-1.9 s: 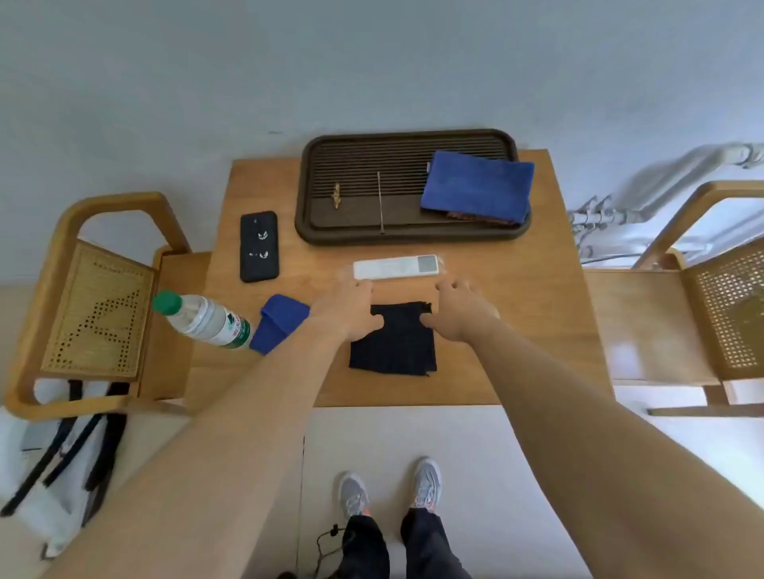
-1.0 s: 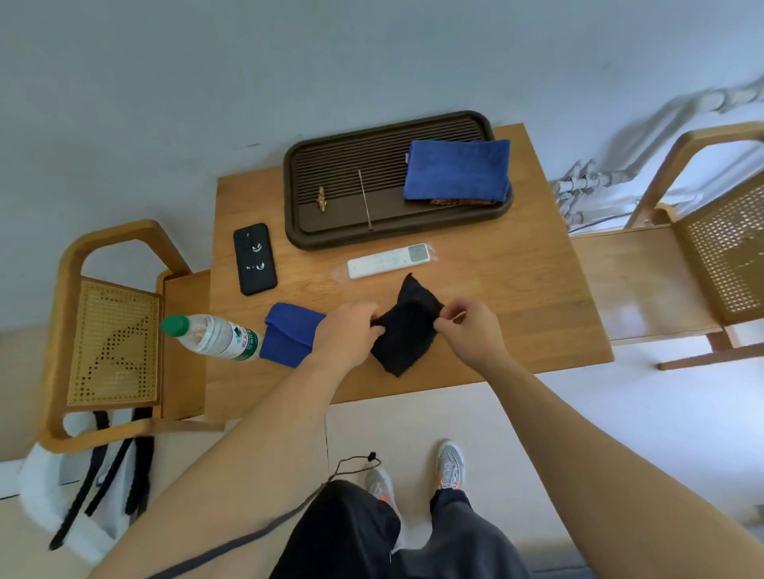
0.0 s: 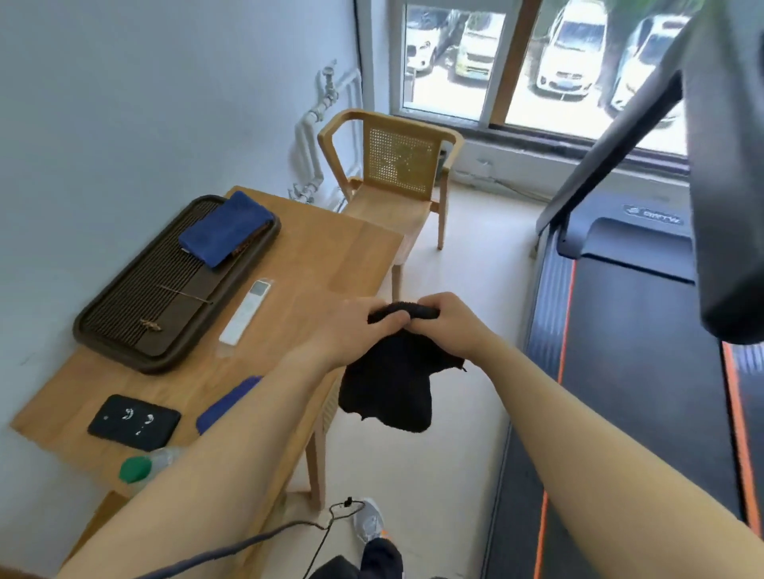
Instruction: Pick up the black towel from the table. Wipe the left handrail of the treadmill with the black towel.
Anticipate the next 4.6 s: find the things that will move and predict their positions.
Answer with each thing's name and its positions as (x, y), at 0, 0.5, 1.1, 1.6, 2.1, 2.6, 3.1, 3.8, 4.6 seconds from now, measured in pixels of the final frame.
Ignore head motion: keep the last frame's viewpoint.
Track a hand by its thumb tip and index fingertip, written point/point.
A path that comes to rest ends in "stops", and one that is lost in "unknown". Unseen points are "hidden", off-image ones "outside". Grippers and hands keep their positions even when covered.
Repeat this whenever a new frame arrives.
black towel: (394, 372) (563, 507) outside outside outside (749, 257) (738, 172) outside (750, 268)
left hand: (408, 313)/(399, 327) (520, 490)/(509, 483) outside/(744, 577) outside outside (726, 200)/(655, 227) (754, 121)/(741, 161) (759, 225)/(754, 241) (754, 273)/(723, 276)
right hand: (405, 323)/(414, 333) (609, 481)/(646, 513) outside outside outside outside outside/(724, 165) outside/(762, 222) outside/(733, 241)

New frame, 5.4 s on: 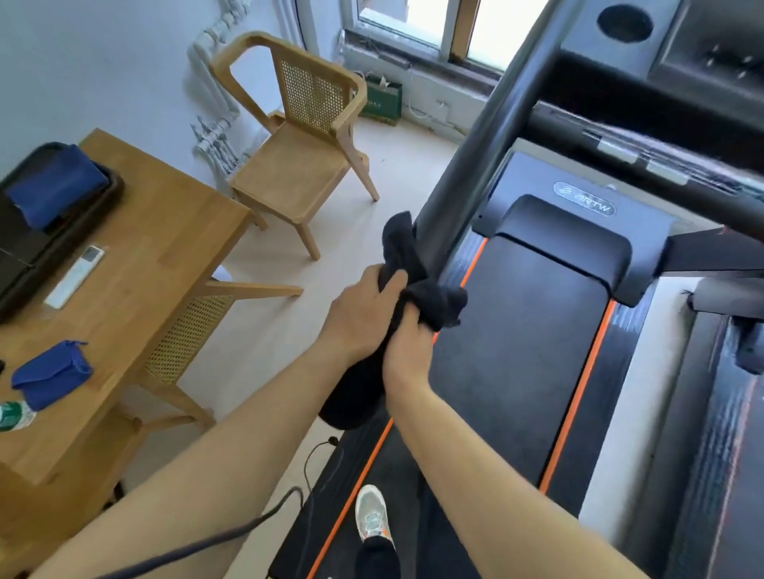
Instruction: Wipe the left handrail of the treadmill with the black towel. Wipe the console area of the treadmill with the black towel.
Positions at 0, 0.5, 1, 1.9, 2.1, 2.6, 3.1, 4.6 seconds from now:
black towel: (408, 293) (469, 190) (501, 136) (490, 142) (504, 118) (524, 29) (549, 11) (586, 27)
left hand: (400, 269)/(396, 278) (452, 170)/(437, 202) (492, 101)/(476, 135) (474, 136)/(463, 154) (484, 109)/(480, 126) (513, 60)/(533, 69) (533, 21)/(527, 49) outside
right hand: (408, 295)/(403, 293) (472, 190)/(452, 198) (510, 137)/(484, 146) (491, 140)/(482, 155) (504, 120)/(502, 129) (523, 25)/(533, 37) (559, 10)/(573, 28) outside/(628, 2)

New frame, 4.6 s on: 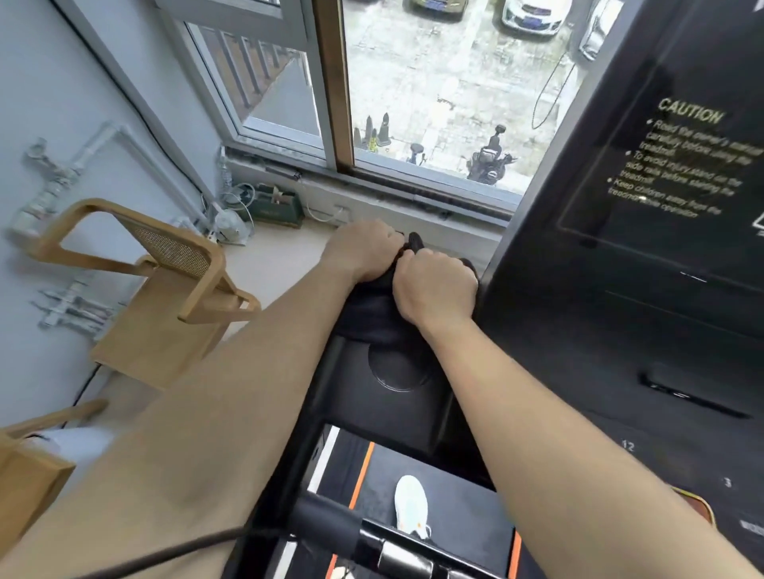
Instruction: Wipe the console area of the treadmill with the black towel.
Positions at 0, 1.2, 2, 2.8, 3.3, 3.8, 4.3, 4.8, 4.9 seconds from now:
black towel: (380, 308) (390, 271) (390, 305) (341, 379) (386, 396) (384, 397) (386, 389) (384, 398) (384, 389)
left hand: (391, 238)/(382, 256) (378, 284)/(374, 246) (370, 322)/(369, 278) (322, 378)/(311, 336) (382, 366)/(309, 311) (384, 340)/(330, 282) (396, 324)/(354, 251) (382, 344)/(326, 281) (386, 330)/(340, 266)
right hand: (415, 258)/(423, 272) (393, 289)/(427, 259) (388, 329)/(444, 308) (354, 388)/(371, 366) (426, 352)/(432, 320) (426, 331)/(416, 317) (433, 340)/(423, 303) (406, 325)/(394, 298) (418, 327)/(404, 302)

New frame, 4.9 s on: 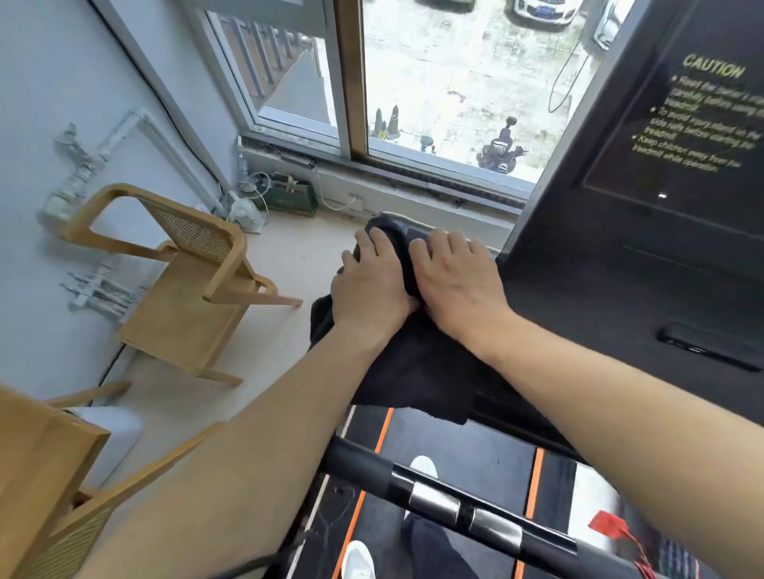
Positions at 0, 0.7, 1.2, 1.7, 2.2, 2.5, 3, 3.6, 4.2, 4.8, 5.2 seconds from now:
black towel: (413, 349) (398, 333) (395, 331) (399, 356) (415, 355) (407, 342) (411, 336) (399, 301) (446, 284) (422, 392) (419, 501)
left hand: (414, 294)/(371, 234) (394, 303)/(403, 255) (408, 297)/(413, 250) (392, 326)/(381, 265) (415, 310)/(396, 244) (412, 317)/(366, 234) (427, 289)/(389, 219) (400, 292)/(378, 237) (446, 282)/(434, 241) (406, 404)/(408, 357) (365, 518)/(400, 457)
right hand: (445, 290)/(433, 266) (432, 330)/(434, 313) (411, 336)/(422, 321) (449, 348)/(409, 329) (439, 350)/(445, 328) (428, 343)/(438, 280) (429, 342)/(446, 279) (396, 352)/(412, 290) (446, 333)/(480, 291) (460, 445)/(449, 405) (403, 546)/(412, 504)

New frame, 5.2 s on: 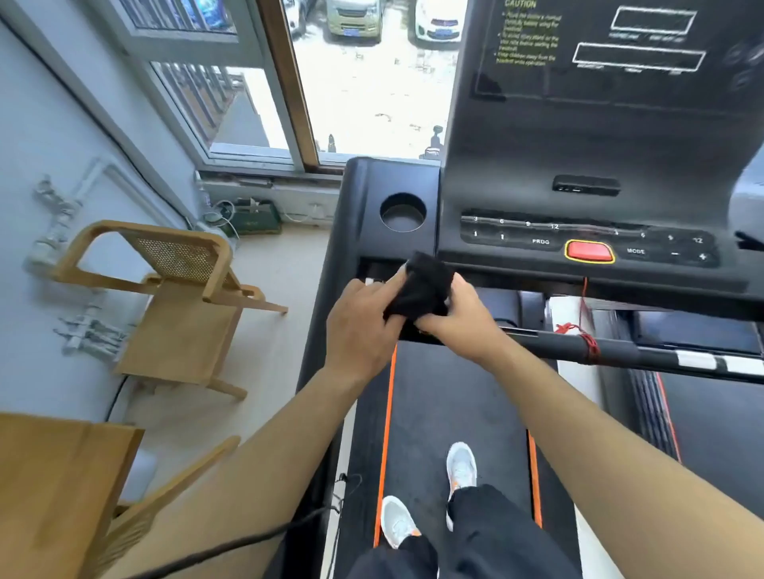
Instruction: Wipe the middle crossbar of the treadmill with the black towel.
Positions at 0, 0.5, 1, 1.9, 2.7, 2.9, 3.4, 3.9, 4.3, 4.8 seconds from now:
black towel: (421, 288) (419, 322) (416, 348) (405, 332) (418, 349) (463, 326) (458, 334) (507, 343) (491, 339) (509, 342)
left hand: (390, 309)/(404, 267) (383, 309)/(359, 257) (402, 338)/(397, 329) (387, 337)/(391, 326) (364, 328)/(368, 329) (373, 316)/(379, 323) (430, 343)/(437, 331) (490, 349)/(494, 338) (475, 346)/(474, 334) (486, 353)/(489, 339)
right hand: (418, 316)/(418, 295) (461, 305)/(476, 298) (418, 342)/(424, 331) (413, 339)/(416, 327) (387, 346)/(388, 340) (414, 341)/(410, 331) (473, 345)/(472, 335) (514, 351)/(517, 339) (506, 355)/(507, 343) (533, 344)/(530, 340)

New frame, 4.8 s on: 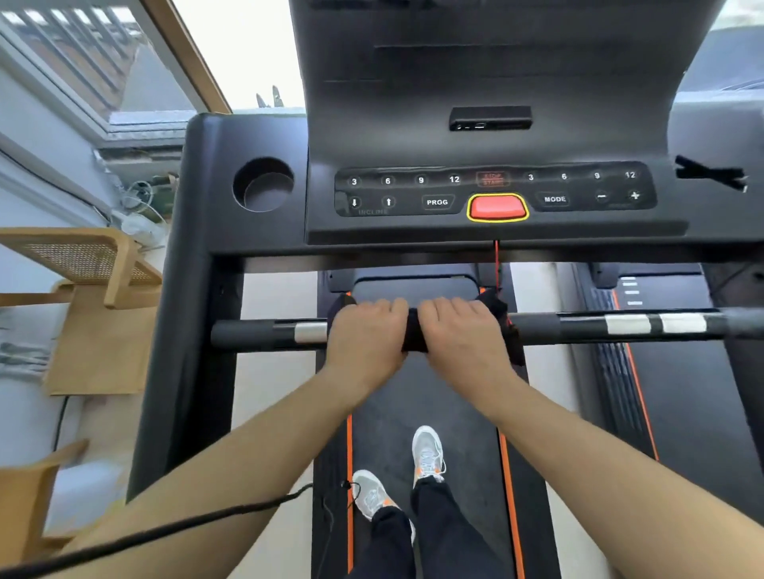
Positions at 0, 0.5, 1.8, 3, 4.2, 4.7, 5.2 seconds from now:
black towel: (414, 331) (419, 361) (427, 341) (559, 330) (564, 358) (577, 356) (655, 327)
left hand: (390, 347)/(390, 331) (427, 362)/(417, 348) (394, 332)/(402, 293) (531, 342)/(535, 315) (544, 344)/(542, 336) (568, 358)/(549, 339) (636, 335)/(629, 322)
right hand: (443, 329)/(437, 326) (438, 359)/(440, 347) (461, 373)/(462, 323) (578, 344)/(579, 321) (570, 353)/(572, 337) (599, 353)/(593, 335) (664, 342)/(675, 329)

